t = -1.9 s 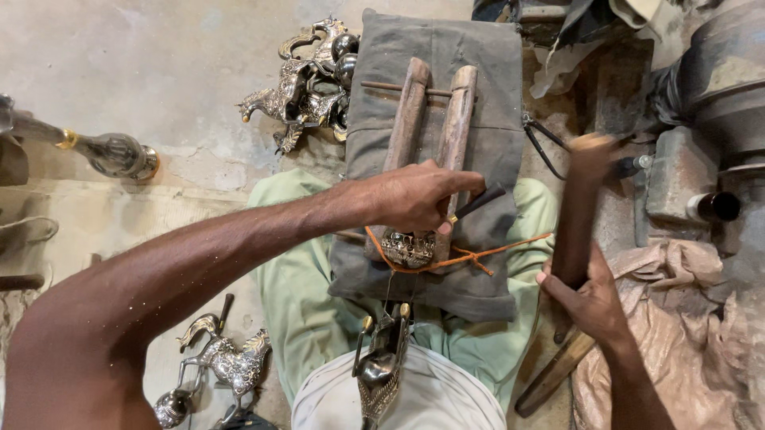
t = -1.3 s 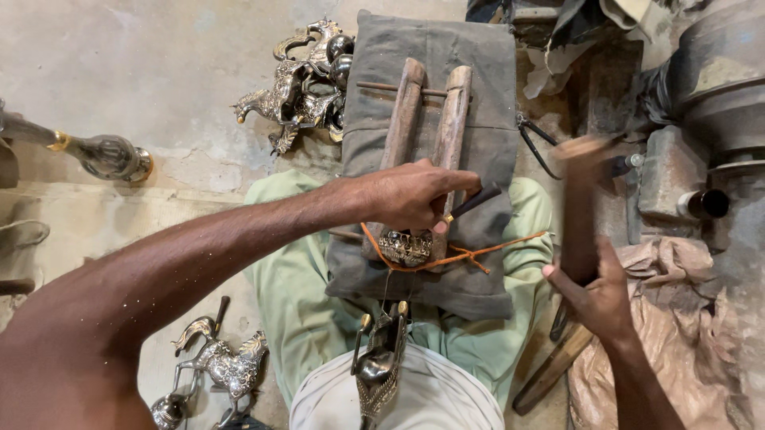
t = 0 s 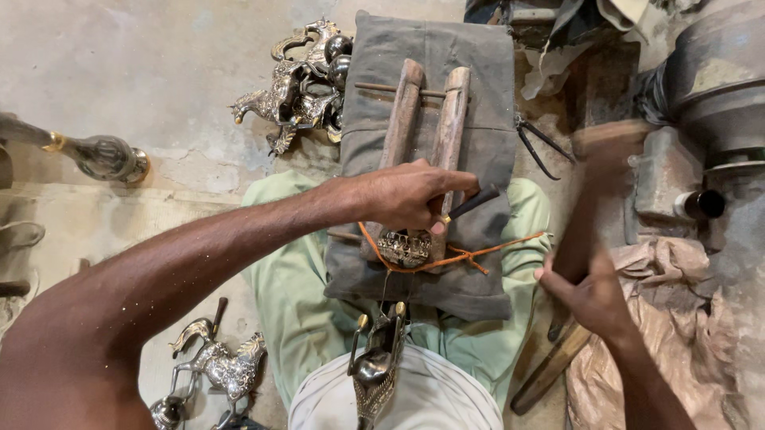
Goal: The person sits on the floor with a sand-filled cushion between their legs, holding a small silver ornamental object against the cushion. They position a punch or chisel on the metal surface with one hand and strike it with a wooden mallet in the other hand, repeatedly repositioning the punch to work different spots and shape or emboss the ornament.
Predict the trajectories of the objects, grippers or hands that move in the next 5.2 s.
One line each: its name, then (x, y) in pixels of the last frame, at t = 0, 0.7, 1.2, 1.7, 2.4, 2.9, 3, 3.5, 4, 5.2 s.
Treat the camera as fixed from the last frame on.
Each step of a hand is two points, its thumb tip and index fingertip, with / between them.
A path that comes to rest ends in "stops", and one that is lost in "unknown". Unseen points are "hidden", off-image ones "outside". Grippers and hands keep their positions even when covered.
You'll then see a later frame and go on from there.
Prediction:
wooden mallet stick: (586, 227) (564, 236) (550, 238) (561, 235) (549, 244) (550, 241) (552, 239) (579, 226) (577, 229) (539, 248)
right hand: (541, 272)/(559, 249) (539, 274)/(557, 250) (543, 273)/(562, 248) (544, 270)/(566, 252) (531, 282)/(555, 256) (527, 282)/(541, 249) (536, 271)/(552, 243) (539, 263)/(557, 247) (537, 268)/(555, 245) (530, 283)/(547, 259)

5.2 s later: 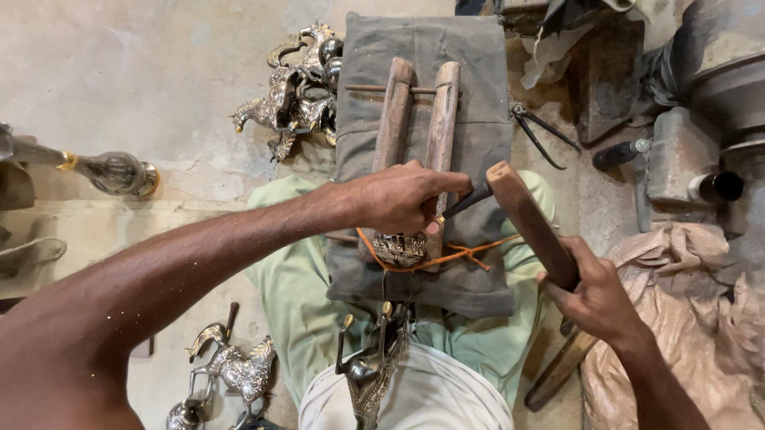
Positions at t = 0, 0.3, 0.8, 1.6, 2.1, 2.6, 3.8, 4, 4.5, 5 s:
wooden mallet stick: (544, 241) (560, 235) (549, 236) (448, 288) (466, 297) (496, 301) (541, 215) (544, 204) (565, 202) (574, 203)
small dark metal chisel: (463, 204) (463, 203) (437, 192) (361, 251) (368, 269) (397, 285) (392, 232) (417, 239) (407, 249) (406, 242)
silver horse figurine with ball base: (372, 352) (372, 352) (372, 352) (384, 345) (395, 343) (416, 351) (397, 360) stops
left hand: (436, 229)/(463, 191) (436, 230)/(462, 192) (434, 219)/(457, 171) (390, 275)/(369, 242) (396, 290)/(376, 258) (421, 309)/(403, 274) (409, 255)/(388, 207) (410, 256)/(413, 219) (401, 258)/(412, 221) (403, 256)/(402, 224)
right hand: (536, 277)/(553, 252) (539, 272)/(556, 249) (526, 281)/(543, 265) (481, 373)/(422, 354) (469, 359)/(420, 356) (464, 364)/(423, 343) (545, 251)/(565, 207) (574, 222)/(584, 186) (584, 194)/(594, 170) (601, 199)/(591, 171)

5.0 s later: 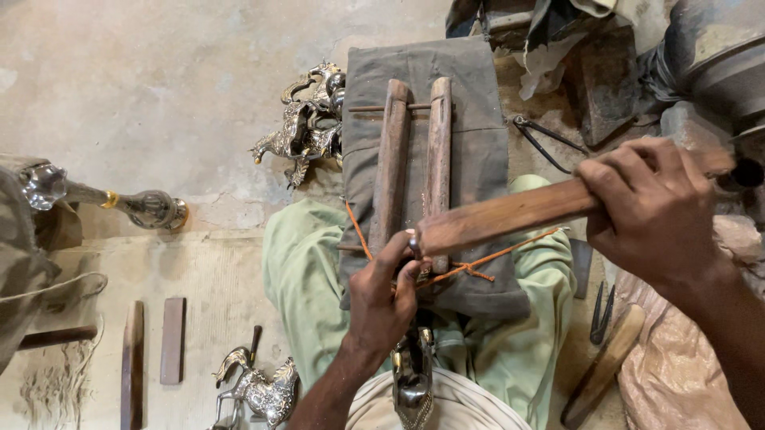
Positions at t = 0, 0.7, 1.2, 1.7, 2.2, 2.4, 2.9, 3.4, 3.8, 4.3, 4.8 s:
wooden mallet stick: (574, 197) (562, 174) (541, 186) (561, 193) (560, 195) (545, 190) (541, 170) (547, 161) (484, 143) (488, 165) (516, 166)
small dark metal chisel: (414, 247) (413, 246) (413, 247) (406, 249) (399, 250) (396, 251) (398, 257) stops
left hand: (412, 263)/(408, 230) (411, 260)/(403, 227) (411, 262)/(404, 228) (413, 262)/(405, 227) (411, 268)/(408, 236) (406, 263)/(385, 230) (404, 268)/(385, 236) (399, 263)/(373, 231) (403, 268)/(377, 242) (404, 269)/(377, 245) (405, 266)/(389, 247)
right hand: (600, 191)/(585, 163) (571, 185)/(577, 146) (572, 188)/(565, 163) (570, 189)/(566, 160) (581, 192)/(567, 173) (582, 188)/(564, 155) (551, 166)/(545, 135) (546, 150)/(531, 135) (518, 155)/(505, 117) (525, 154)/(523, 131) (529, 155)/(527, 132)

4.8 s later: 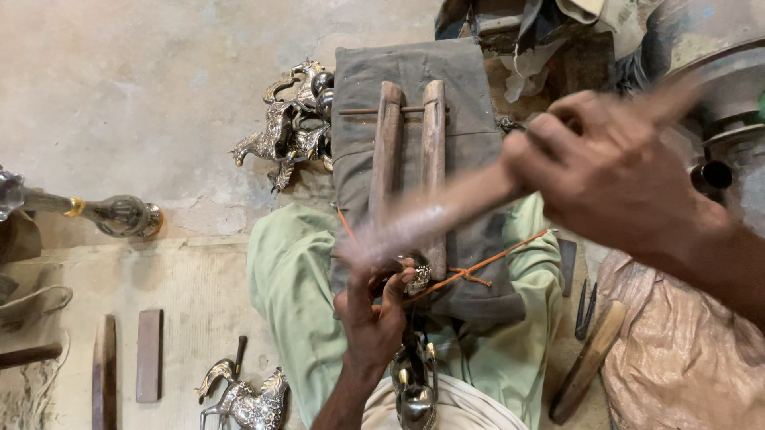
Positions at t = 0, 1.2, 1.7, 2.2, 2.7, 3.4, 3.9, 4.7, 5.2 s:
wooden mallet stick: (514, 173) (497, 164) (528, 162) (530, 159) (492, 155) (487, 166) (510, 163) (526, 160) (526, 163)
small dark metal chisel: (387, 265) (394, 265) (380, 262) (383, 271) (377, 260) (378, 261) (378, 260) (384, 264) (369, 260)
left hand: (401, 273)/(385, 255) (403, 275)/(384, 246) (392, 273)/(363, 238) (397, 273)/(382, 255) (395, 268)/(362, 240) (400, 270)/(362, 240) (397, 272)/(367, 242) (399, 274)/(375, 243) (392, 275)/(346, 236)
right hand: (527, 162)/(526, 139) (532, 166)/(526, 143) (525, 162)/(514, 135) (516, 158)/(501, 138) (494, 156)/(494, 132) (504, 161)/(496, 129) (506, 160)/(499, 130) (521, 166)/(498, 144) (541, 162)/(499, 137)

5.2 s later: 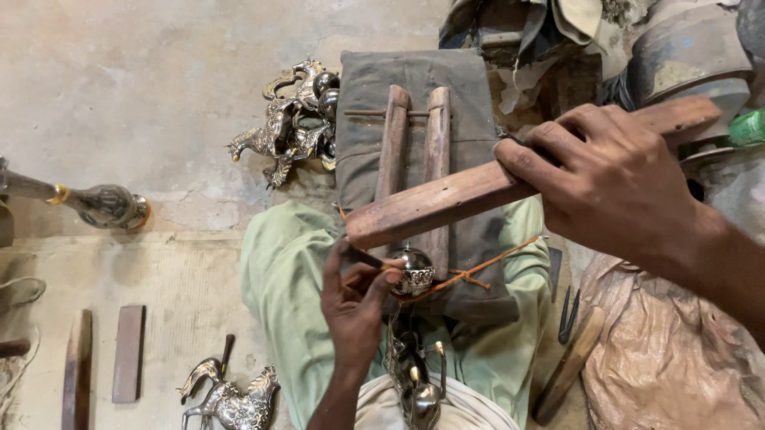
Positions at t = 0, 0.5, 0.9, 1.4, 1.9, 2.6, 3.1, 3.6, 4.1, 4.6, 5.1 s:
wooden mallet stick: (532, 171) (501, 160) (476, 158) (451, 155) (445, 155) (468, 161) (481, 168) (512, 162) (411, 144) (470, 140) (487, 116)
left hand: (392, 275)/(347, 235) (401, 276)/(365, 241) (402, 277)/(370, 245) (403, 273)/(360, 240) (404, 274)/(364, 239) (404, 274)/(362, 237) (406, 275)/(366, 240) (394, 269)/(361, 232) (398, 273)/(362, 238) (395, 268)/(366, 235) (393, 267)/(351, 229)
right hand: (546, 171)/(508, 146) (505, 163)/(482, 132) (507, 155)/(478, 126) (486, 150)/(454, 114) (482, 148)/(468, 120) (493, 152)/(477, 124) (504, 162)/(486, 131) (516, 163)/(491, 139) (479, 150)/(449, 120) (475, 145)/(446, 125) (469, 140)/(444, 112)

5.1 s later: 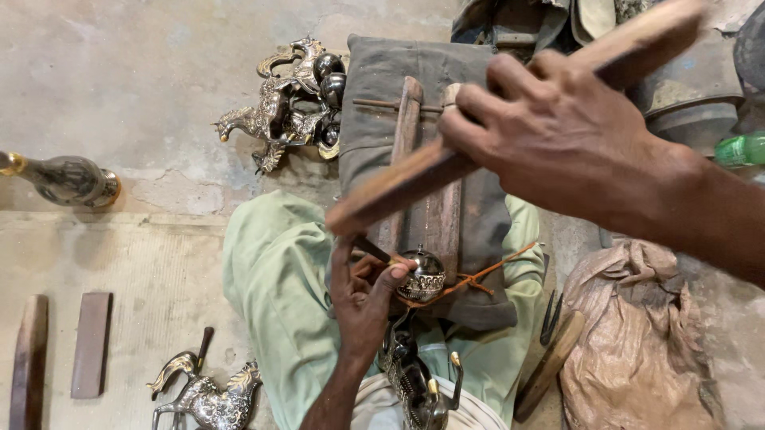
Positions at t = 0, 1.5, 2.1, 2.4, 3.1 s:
wooden mallet stick: (514, 119) (539, 143) (559, 99) (529, 189) (547, 261)
small dark metal chisel: (375, 251) (380, 254) (327, 266) (401, 353) (409, 390)
left hand: (397, 267)/(354, 224) (402, 270)/(361, 224) (357, 280)/(326, 255) (399, 375)/(409, 355) (432, 411)/(421, 380)
right hand: (492, 143)/(468, 110) (513, 160)/(492, 132) (552, 149)/(550, 89) (528, 244)/(527, 194) (525, 304)/(512, 243)

